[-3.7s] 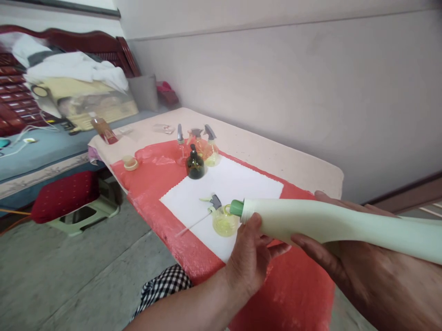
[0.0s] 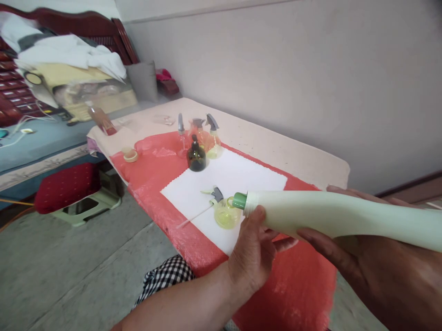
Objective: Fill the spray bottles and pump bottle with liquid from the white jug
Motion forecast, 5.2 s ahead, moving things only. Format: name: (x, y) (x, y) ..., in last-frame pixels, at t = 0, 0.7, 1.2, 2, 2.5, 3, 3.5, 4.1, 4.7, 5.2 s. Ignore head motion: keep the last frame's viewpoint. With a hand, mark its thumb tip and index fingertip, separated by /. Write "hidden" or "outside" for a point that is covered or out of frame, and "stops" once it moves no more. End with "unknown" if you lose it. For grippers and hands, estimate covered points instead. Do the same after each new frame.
right hand: (306, 231)/(340, 188) (302, 233)/(337, 187) (303, 235)/(337, 190) stops

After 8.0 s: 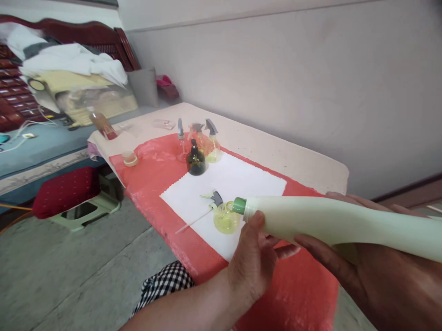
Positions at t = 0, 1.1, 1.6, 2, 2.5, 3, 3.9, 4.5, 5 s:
white detergent jug with green spout: (331, 221) (330, 215) (298, 194) (283, 184) stops
clear yellow spray bottle: (226, 220) (226, 220) (226, 220) (226, 220) (226, 220) (227, 218) (252, 210) (259, 210) (258, 210)
grey trigger spray head with tube: (216, 200) (216, 200) (216, 200) (216, 200) (217, 199) (186, 156) (232, 168) (230, 170) (228, 170)
left hand: (257, 212)/(279, 206) (272, 219)/(274, 202) (254, 206)/(255, 197) (209, 189)/(210, 193) (218, 208)/(215, 207) (191, 162)/(191, 162) (232, 179)/(233, 174) (226, 180)/(229, 174) (224, 179)/(226, 173)
right hand: (301, 244)/(336, 196) (332, 226)/(344, 225) unknown

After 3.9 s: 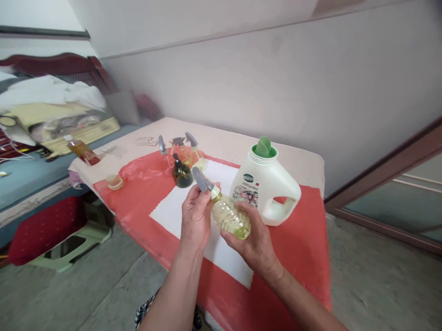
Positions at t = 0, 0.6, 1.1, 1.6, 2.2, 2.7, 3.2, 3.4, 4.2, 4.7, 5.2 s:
clear yellow spray bottle: (231, 217) (235, 216) (234, 216) (234, 217) (231, 219) (227, 219) (230, 239) (227, 238) (214, 217) stops
grey trigger spray head with tube: (203, 182) (203, 183) (201, 183) (201, 184) (198, 180) (202, 179) (208, 177) (205, 179) (180, 180) stops
left hand: (210, 190)/(211, 184) (205, 192)/(208, 185) (203, 191)/(204, 184) (205, 191)/(207, 187) (195, 189)/(200, 186) (202, 190)/(205, 186) (200, 190)/(211, 188) (201, 190)/(209, 188) (184, 188)/(187, 186) (185, 187)/(188, 186) (188, 188)/(190, 186)
right hand: (223, 230)/(238, 206) (229, 226)/(239, 201) (229, 226)/(239, 201) (228, 227)/(238, 201) (223, 233)/(233, 204) (220, 233)/(234, 205) (234, 228)/(220, 216) (232, 226)/(218, 215) (234, 210)/(214, 214) (234, 209)/(215, 216) (229, 216)/(215, 214)

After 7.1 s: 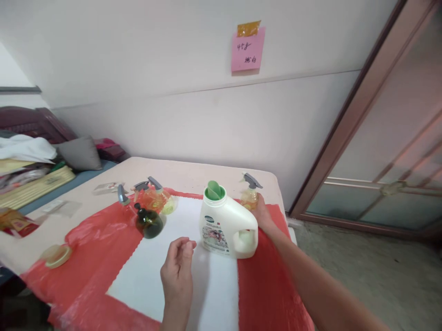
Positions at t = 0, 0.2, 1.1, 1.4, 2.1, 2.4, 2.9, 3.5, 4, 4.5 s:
dark green pump bottle: (150, 224) (150, 224) (150, 224) (151, 227) (204, 273) (194, 283) (192, 280) (194, 273) (190, 293) (191, 283)
black pump head with tube: (139, 209) (139, 209) (139, 209) (139, 212) (165, 244) (153, 255) (160, 244) (160, 241) (161, 241) (172, 239)
left hand: (187, 242)/(187, 242) (187, 242)/(188, 242) (155, 236)/(153, 236) (147, 214)/(137, 213) (174, 246)/(177, 238) (167, 242)/(170, 252) (155, 247)/(172, 238) (171, 243)/(174, 236) (166, 247)/(173, 239) (182, 248)/(181, 238)

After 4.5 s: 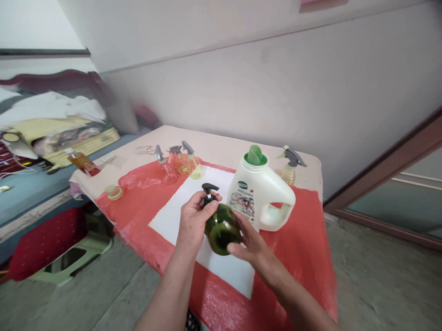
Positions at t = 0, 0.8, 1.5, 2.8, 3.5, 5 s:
white detergent jug with green spout: (259, 191) (259, 191) (259, 191) (293, 203) (293, 220) (287, 224)
dark green pump bottle: (224, 230) (223, 242) (212, 229) stops
black pump head with tube: (209, 191) (208, 194) (182, 194) (192, 207) stops
left hand: (217, 200)/(214, 194) (214, 205)/(210, 195) (185, 197)/(183, 192) (264, 222)/(253, 214) (232, 209)/(249, 209) (230, 212)/(253, 206)
right hand: (228, 244)/(230, 210) (222, 257)/(225, 218) (215, 246)/(222, 216) (272, 206)/(286, 182) (292, 220)/(267, 201) (288, 224)/(265, 200)

